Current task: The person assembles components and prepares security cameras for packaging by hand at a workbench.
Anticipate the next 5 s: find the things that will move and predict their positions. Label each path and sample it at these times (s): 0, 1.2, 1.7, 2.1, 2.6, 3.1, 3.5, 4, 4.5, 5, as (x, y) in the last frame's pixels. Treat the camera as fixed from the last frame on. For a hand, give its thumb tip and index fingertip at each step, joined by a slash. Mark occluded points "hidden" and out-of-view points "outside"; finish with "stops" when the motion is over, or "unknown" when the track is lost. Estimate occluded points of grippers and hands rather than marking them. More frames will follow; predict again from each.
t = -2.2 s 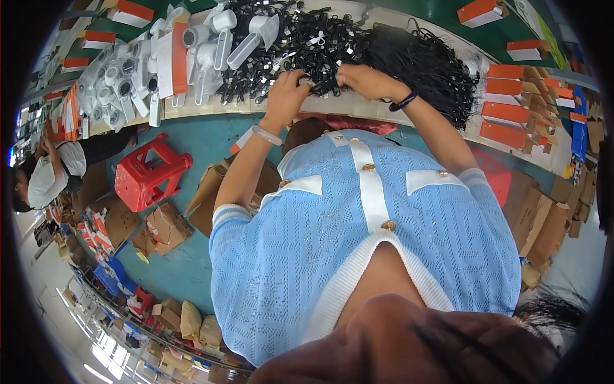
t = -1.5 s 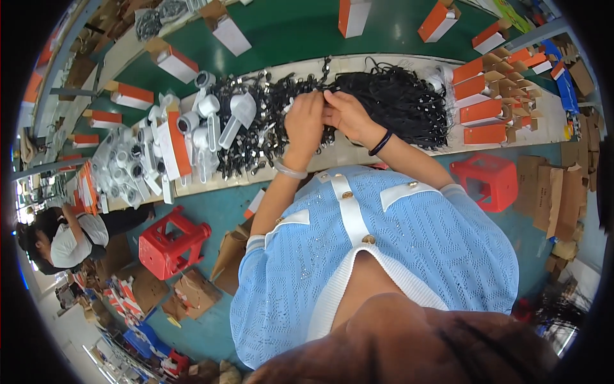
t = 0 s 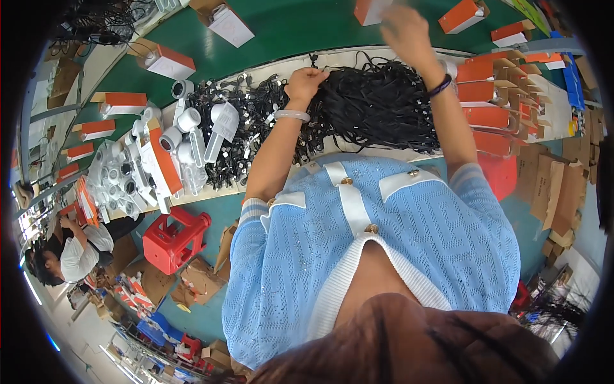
black lanyard: hidden (303, 150) (308, 130) (301, 136) (296, 145) (319, 144) (317, 119) (324, 86) hidden hidden
coiled black USB cable: hidden hidden hidden hidden (318, 162) (322, 154) (320, 107) (323, 74) hidden hidden
left hand: (328, 74)/(322, 77) (284, 160)/(284, 156) (294, 150)/(294, 142) (293, 154)/(292, 146) (316, 161)/(321, 161) (308, 155)/(307, 149) (310, 115)/(308, 110) (314, 88)/(316, 79) (300, 128)/(301, 112) (334, 113)/(328, 107)
right hand: (386, 28)/(383, 17) (328, 142)/(330, 133) (323, 116)/(324, 122) (308, 123)/(306, 124) (277, 112)/(267, 108) (315, 129)/(312, 129) (324, 123)/(326, 128) (332, 73)/(323, 71) outside outside

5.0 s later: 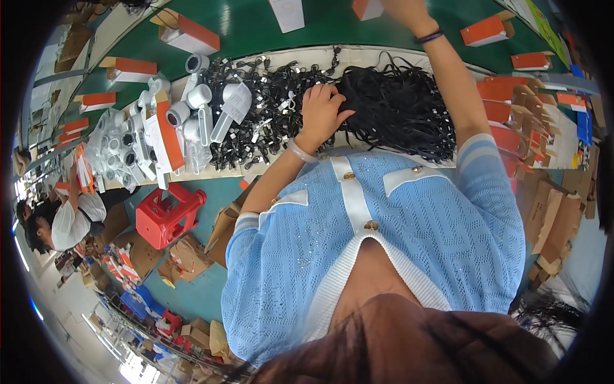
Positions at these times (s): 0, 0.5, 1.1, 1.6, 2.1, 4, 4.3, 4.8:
black lanyard: hidden (325, 82) (326, 127) (295, 129) (301, 147) hidden hidden hidden
left hand: (347, 110)/(342, 103) (308, 83)/(310, 76) (330, 136)/(330, 127) (281, 129)/(280, 122) (297, 157)/(295, 148) (293, 115)/(293, 109) (356, 95)/(355, 87) (324, 73)/(326, 64)
right hand: outside (342, 105)/(335, 95) (343, 155)/(340, 130) (300, 151)/(298, 146) (310, 141)/(315, 143) outside (402, 90)/(402, 83) (370, 105)/(365, 89)

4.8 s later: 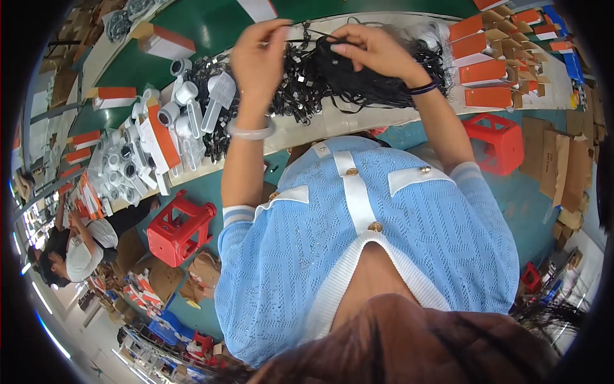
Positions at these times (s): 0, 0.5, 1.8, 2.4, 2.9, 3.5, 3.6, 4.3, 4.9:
black lanyard: (311, 32) (287, 54) (269, 134) (265, 107) (280, 115) (268, 122) (287, 117) (325, 31) hidden
left hand: (286, 34)/(286, 26) (281, 83)/(280, 79) (260, 138)/(254, 136) (256, 128)/(255, 126) (277, 135)/(271, 131) (253, 90)/(252, 91) (273, 109)/(277, 106) (312, 43)/(308, 29) (255, 106)/(255, 99)
right hand: (338, 54)/(331, 42) (315, 33)/(288, 31) (285, 126)/(286, 123) (275, 94)/(281, 98) (284, 99)/(291, 99) (289, 134)/(292, 129) (286, 105)/(288, 103) (326, 22)/(316, 23) outside

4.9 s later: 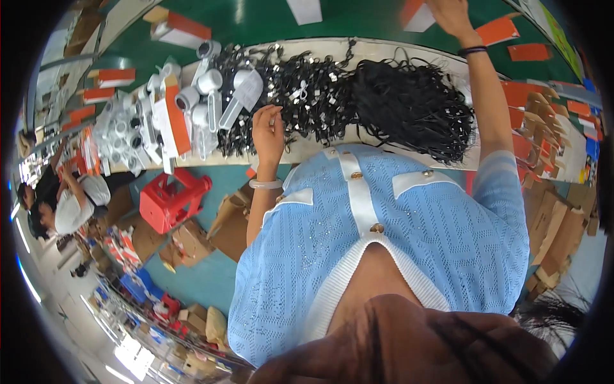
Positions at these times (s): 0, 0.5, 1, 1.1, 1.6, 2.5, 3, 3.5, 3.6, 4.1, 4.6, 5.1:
black lanyard: hidden hidden (351, 87) (354, 86) (292, 152) (295, 125) (302, 101) (357, 53) (368, 40) outside hidden hidden
coiled black USB cable: hidden hidden hidden hidden hidden (285, 134) (297, 102) hidden hidden hidden hidden hidden
left hand: (278, 116)/(279, 108) (328, 112)/(327, 106) (348, 95)/(347, 91) (347, 89)/(346, 87) (305, 146)/(308, 132) (288, 139)/(286, 136) (306, 100)/(303, 102) (353, 71)/(354, 50) (365, 65)/(368, 41) (349, 81)/(358, 75) (338, 95)/(342, 89) (378, 92)/(375, 89)
right hand: outside outside (392, 98)/(392, 76) (364, 112)/(365, 81) (278, 150)/(293, 146) (316, 125)/(312, 120) (324, 112)/(319, 106) (364, 51)/(362, 43) (377, 40)/(375, 32) outside (416, 9)/outside (416, 73)/(415, 62)

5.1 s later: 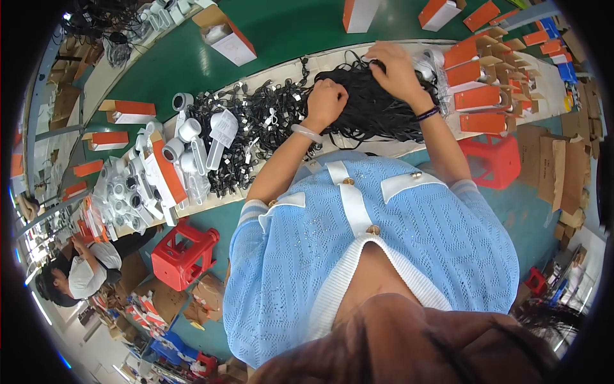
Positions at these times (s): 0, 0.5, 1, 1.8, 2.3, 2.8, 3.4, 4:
black lanyard: hidden (294, 93) (293, 126) (262, 171) (264, 158) (283, 143) (292, 121) (324, 100)
left hand: (346, 96)/(343, 94) (263, 81)/(262, 73) (305, 135)/(304, 128) (248, 177)/(244, 174) (251, 168)/(246, 164) (276, 135)/(274, 134) (283, 111)/(283, 108) (305, 108)/(299, 101)
right hand: (374, 66)/(369, 55) (330, 85)/(323, 81) (188, 103)/(194, 123) (277, 166)/(286, 168) (277, 153)/(279, 150) (292, 154)/(296, 148) (300, 133)/(307, 132) (319, 83)/(321, 85)

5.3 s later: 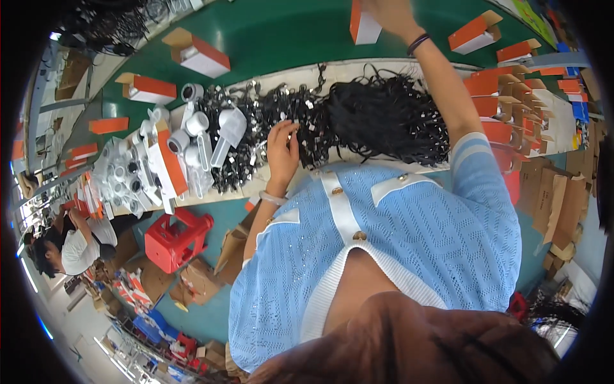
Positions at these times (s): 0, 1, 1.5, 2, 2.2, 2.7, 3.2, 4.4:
black lanyard: hidden (343, 85) (320, 156) (318, 159) (318, 162) (311, 143) (303, 117) hidden
left hand: (300, 130)/(304, 121) (333, 80)/(331, 76) (334, 155)/(341, 134) (300, 157)/(303, 148) (300, 153)/(303, 148) (306, 149)/(305, 146) (298, 115)/(294, 109) (335, 93)/(337, 90)
right hand: (384, 3)/outside (341, 95)/(338, 74) (284, 148)/(260, 130) (336, 167)/(340, 160) (333, 171)/(341, 166) (326, 140)/(328, 139) (304, 110)/(297, 112) (300, 12)/(296, 3)

